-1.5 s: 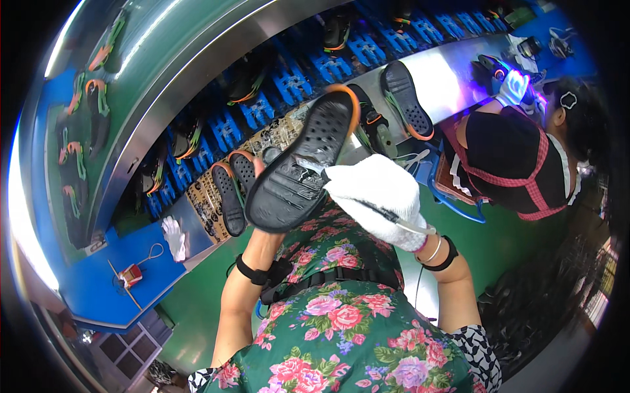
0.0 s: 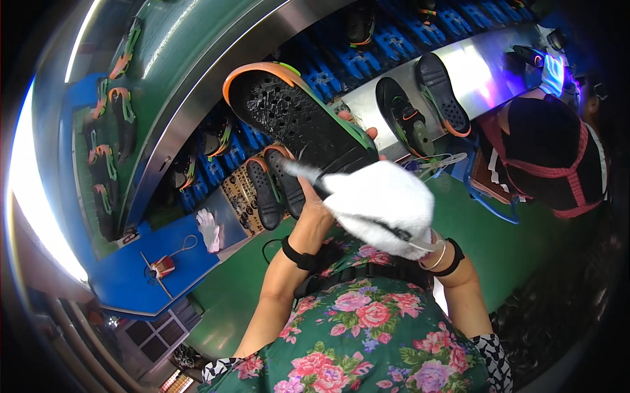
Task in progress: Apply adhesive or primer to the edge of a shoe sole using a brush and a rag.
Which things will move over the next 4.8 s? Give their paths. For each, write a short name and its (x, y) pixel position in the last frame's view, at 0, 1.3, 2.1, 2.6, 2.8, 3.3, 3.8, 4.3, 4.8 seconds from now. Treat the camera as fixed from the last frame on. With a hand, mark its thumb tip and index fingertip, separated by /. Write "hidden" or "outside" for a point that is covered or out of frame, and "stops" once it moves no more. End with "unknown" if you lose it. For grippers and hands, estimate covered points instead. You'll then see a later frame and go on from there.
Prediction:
adhesive brush with feed tube: (345, 194) (363, 222) (353, 243) (363, 220) (354, 248) (354, 221) (392, 122) (389, 215) (398, 191)
black sole with orange-green trim: (298, 126) (285, 135) (335, 119) (358, 136) (358, 138) (320, 121) (341, 153) (271, 149) (229, 163)
left hand: (281, 145)/(348, 120) (249, 141)/(322, 104) (274, 127)/(324, 120) (303, 132)/(336, 136) (294, 133)/(328, 137) (276, 121)/(335, 106) (302, 146)/(352, 144) (244, 154)/(295, 138) (219, 170)/(242, 168)
right hand: (349, 217)/(331, 198) (355, 236)/(351, 228) (356, 262)/(343, 255) (362, 240)/(349, 235) (359, 265)/(343, 261) (350, 231)/(348, 224) (382, 128)/(374, 112) (398, 222)/(411, 214) (405, 194)/(406, 182)

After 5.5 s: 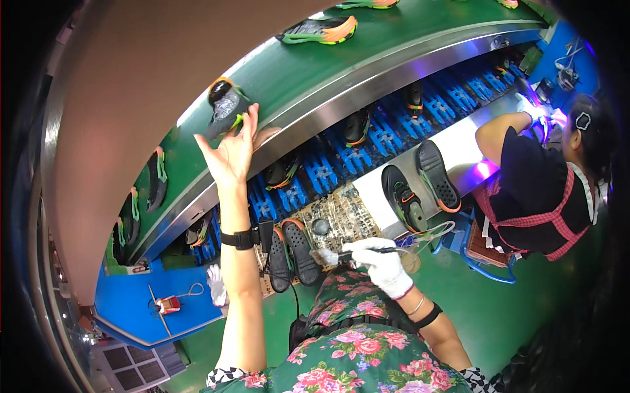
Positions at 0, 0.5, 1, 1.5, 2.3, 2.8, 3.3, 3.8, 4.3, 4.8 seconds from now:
adhesive brush with feed tube: (356, 254) (370, 256) (384, 263) (400, 260) (352, 227) (320, 238) (296, 256) (318, 250) (337, 263) (339, 269)
black sole with orange-green trim: (227, 108) (219, 124) stops
black sole with orange-green trim: (317, 30) (317, 30) (304, 63) (321, 200) (332, 240) (322, 239) (299, 233) (305, 232) (315, 222) (302, 216)
left hand: (191, 134)/(236, 104) (340, 54)/(318, 47) (277, 79)/(280, 82) (314, 208)/(324, 207) (298, 234)/(337, 214) (290, 235)/(338, 220) (278, 237)/(310, 225) (288, 236)/(321, 230) (284, 225)/(341, 228) (271, 224)/(326, 226)
right hand: (356, 255)/(349, 249) (369, 258)/(365, 252) (383, 266)/(378, 260) (403, 266)/(400, 261) (349, 240)/(340, 227) (322, 255)/(306, 238) (301, 272)/(285, 256) (319, 267)/(307, 252) (337, 273)/(327, 261) (335, 282)/(328, 271)

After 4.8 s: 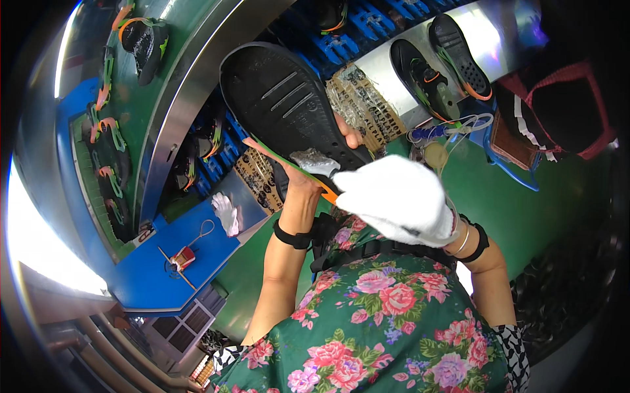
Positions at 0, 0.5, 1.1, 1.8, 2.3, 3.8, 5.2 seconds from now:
adhesive brush with feed tube: (362, 187) (362, 197) (377, 193) (379, 194) (381, 188) (391, 209) (385, 221)
black sole with orange-green trim: (290, 120) (282, 124) (282, 113) (292, 104) (287, 102) (292, 99) (295, 117)
left hand: (252, 141)/(331, 124) (226, 158)/(317, 120) (218, 147)/(314, 106) (219, 130)/(317, 78) (216, 131)/(320, 92) (216, 133)/(320, 71) (282, 129)/(331, 120)
right hand: (360, 205)/(347, 193) (362, 207)/(357, 199) (376, 203)/(373, 195) (378, 204)/(375, 196) (380, 198)/(377, 184) (390, 219)/(387, 214) (382, 236)/(374, 232)

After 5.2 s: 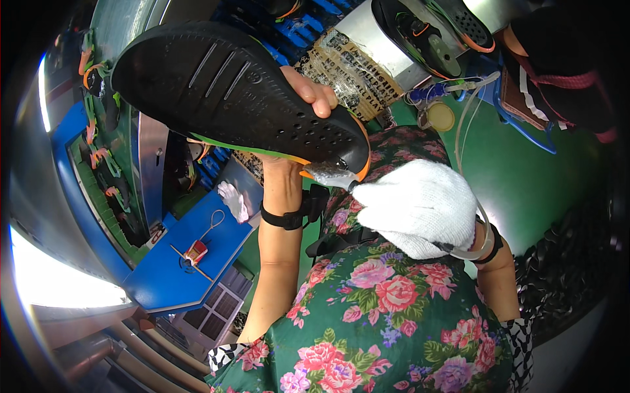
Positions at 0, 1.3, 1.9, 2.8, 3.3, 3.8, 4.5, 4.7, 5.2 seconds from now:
adhesive brush with feed tube: (379, 204) (381, 191) (388, 185) (400, 122) (393, 151) (376, 117) (336, 99) (347, 89) (349, 133)
black sole with orange-green trim: (251, 100) (264, 80) (331, 78) (328, 94) (338, 104) (321, 85) (304, 75) (291, 73) (283, 33)
left hand: (239, 117)/(295, 94) (199, 127)/(303, 69) (224, 80)/(358, 49) (299, 74)/(342, 72) (300, 102)/(333, 97) (273, 101)/(346, 63) (278, 90)/(331, 67) (262, 83)/(329, 53) (249, 67)/(342, 19)
right hand: (377, 222)/(365, 219) (380, 204)/(371, 197) (388, 205)/(372, 197) (394, 131)/(391, 117) (380, 159)/(374, 146) (369, 128)/(357, 115) (312, 129)/(277, 88) (340, 132)/(323, 94) (350, 150)/(333, 136)

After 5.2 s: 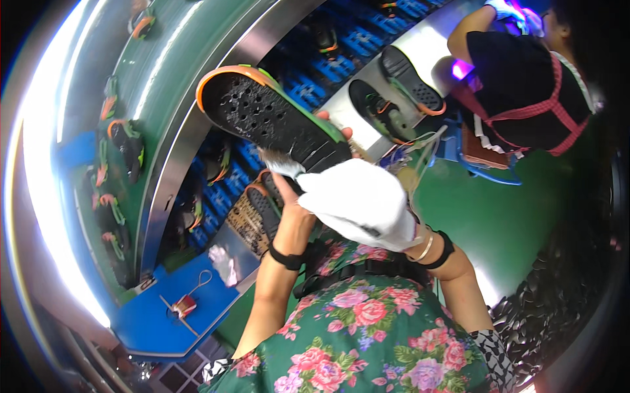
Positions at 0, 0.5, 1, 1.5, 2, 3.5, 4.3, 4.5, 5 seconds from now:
adhesive brush with feed tube: (320, 195) (328, 198) (335, 216) (328, 222) (325, 229) (344, 126) (352, 169) (348, 182) (363, 183)
black sole with orange-green trim: (278, 123) (260, 144) (259, 144) (272, 129) (302, 136) (313, 153) (157, 68) (147, 79) (147, 79)
left hand: (252, 147)/(318, 113) (245, 154)/(301, 116) (234, 154)/(291, 112) (233, 154)/(300, 111) (246, 143)/(308, 128) (278, 158)/(325, 149) (127, 123)/(160, 62) (154, 79)/(198, 40) outside
right hand: (321, 207)/(309, 196) (333, 216)/(319, 201) (336, 226)/(331, 216) (328, 235)/(315, 228) (333, 246)/(321, 235) (338, 134)/(324, 122) (352, 176)/(345, 165) (347, 185)/(340, 174) (360, 185)/(353, 177)

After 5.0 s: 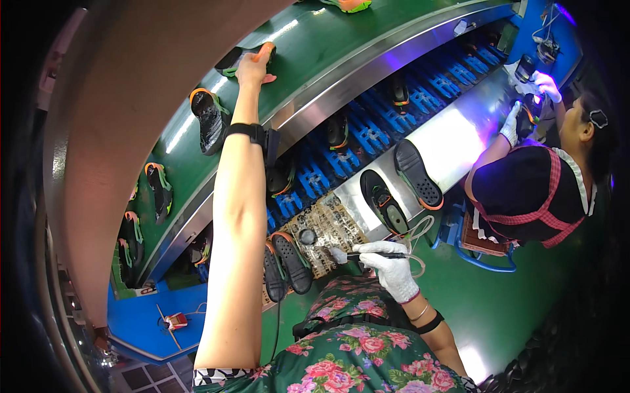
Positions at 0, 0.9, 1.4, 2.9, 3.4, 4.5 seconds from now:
adhesive brush with feed tube: (367, 255) (348, 263) (321, 258) (314, 272) (323, 270) (331, 276)
black sole with orange-green trim: (244, 59) (307, 217) (306, 248) (300, 231) (293, 236) (281, 223)
left hand: (272, 50)/(262, 55) (308, 233)/(318, 230) (269, 235)/(306, 219) (271, 239)/(324, 228) (257, 236)/(323, 243) (245, 233)/(303, 221)
right hand: (364, 257)/(360, 249) (358, 269)/(355, 259) (322, 265)/(315, 256) (317, 281)/(305, 272) (320, 285)/(312, 276) (331, 284)/(329, 277)

